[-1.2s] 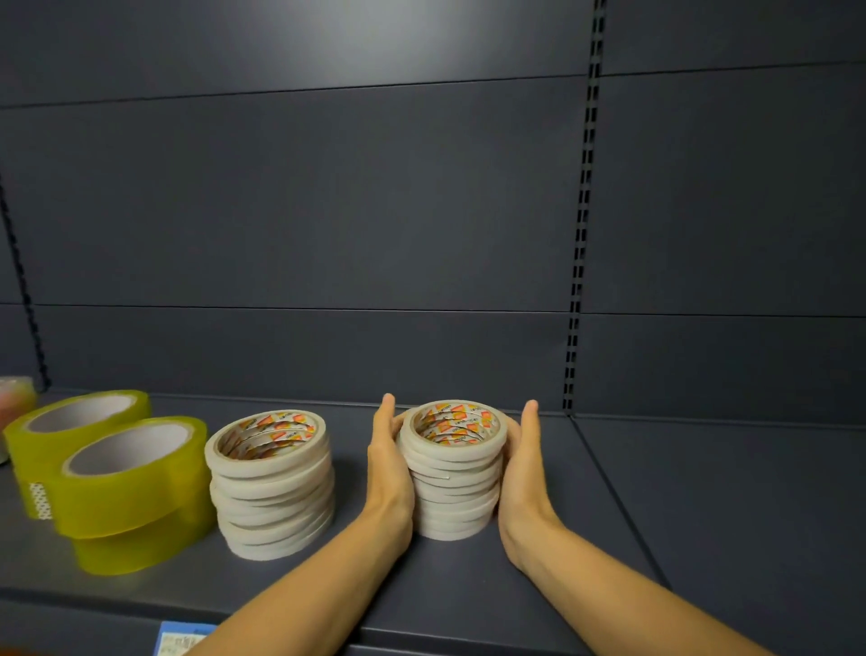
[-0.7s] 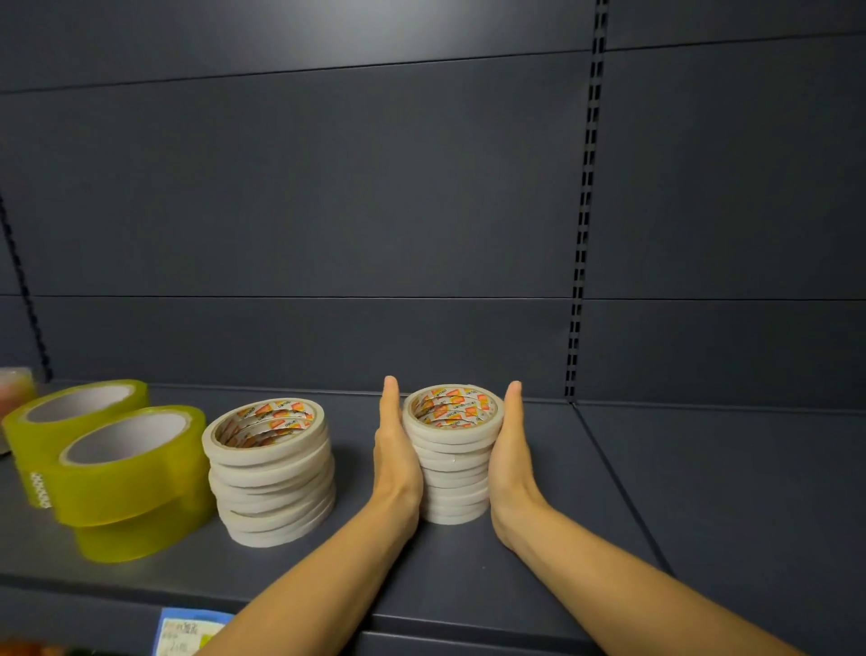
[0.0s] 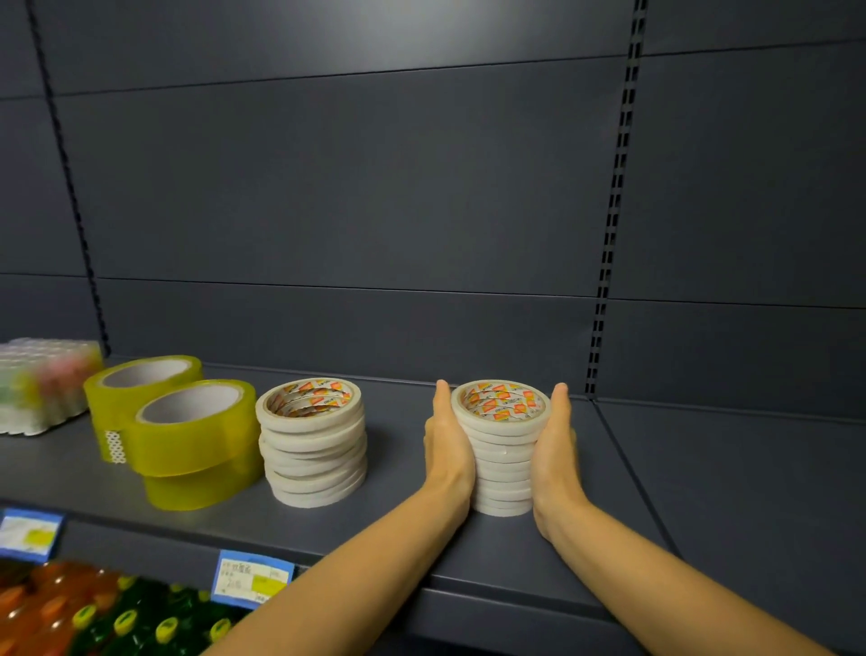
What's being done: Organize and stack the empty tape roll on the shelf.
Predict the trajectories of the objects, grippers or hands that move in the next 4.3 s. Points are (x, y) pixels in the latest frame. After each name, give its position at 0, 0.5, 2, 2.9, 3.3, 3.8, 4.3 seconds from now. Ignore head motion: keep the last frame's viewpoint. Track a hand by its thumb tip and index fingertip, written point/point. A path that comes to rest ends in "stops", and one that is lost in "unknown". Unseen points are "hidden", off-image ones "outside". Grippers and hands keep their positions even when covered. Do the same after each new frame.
stack of white tape rolls: (313, 441) (313, 441) (361, 426) (378, 429) (371, 426) (388, 422) (388, 422)
stack of two yellow tape rolls: (195, 444) (195, 444) (195, 444) (195, 444) (195, 444) (195, 444) (222, 418)
left hand: (442, 381)/(492, 399) (405, 404)/(442, 403) (305, 354)/(356, 381) (327, 365)/(375, 382) (297, 363)/(335, 367) (55, 419)/(82, 412) (86, 408)/(104, 368)
right hand: (555, 383)/(508, 403) (587, 380)/(581, 352) (403, 374)/(374, 396) (417, 375)/(392, 373) (406, 371)/(422, 351) (114, 480)/(140, 406) (191, 459)/(229, 415)

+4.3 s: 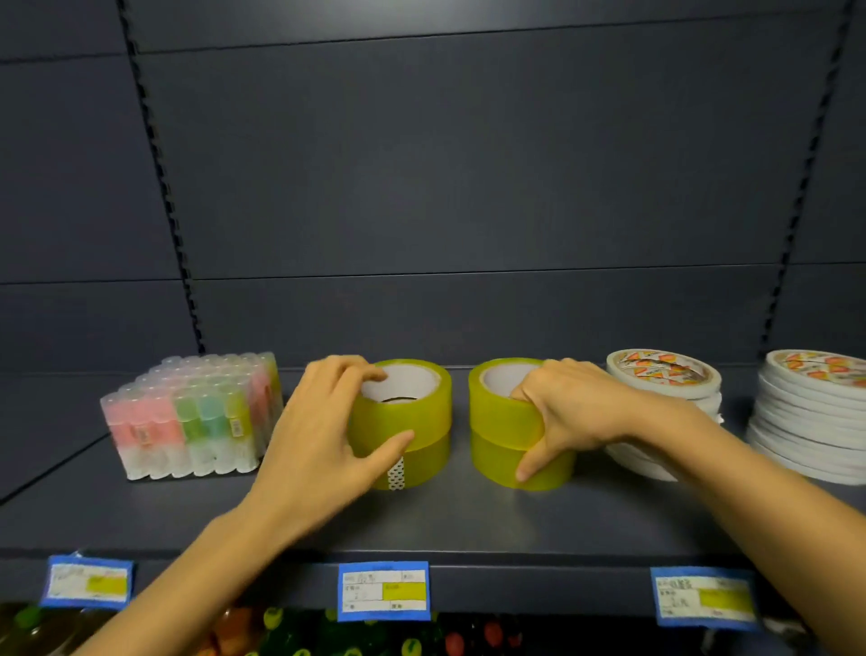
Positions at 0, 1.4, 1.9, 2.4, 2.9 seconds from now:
pack of colorful glue sticks: (192, 415) (192, 415) (192, 415) (207, 414) (196, 433)
left hand: (420, 429)/(389, 381) (441, 459)/(407, 422) (148, 343)/(152, 317) (124, 354)/(186, 372) (139, 375)/(186, 392)
right hand: (507, 473)/(539, 418) (494, 476)/(507, 433) (302, 357)/(294, 340) (252, 343)/(242, 362) (257, 375)/(213, 390)

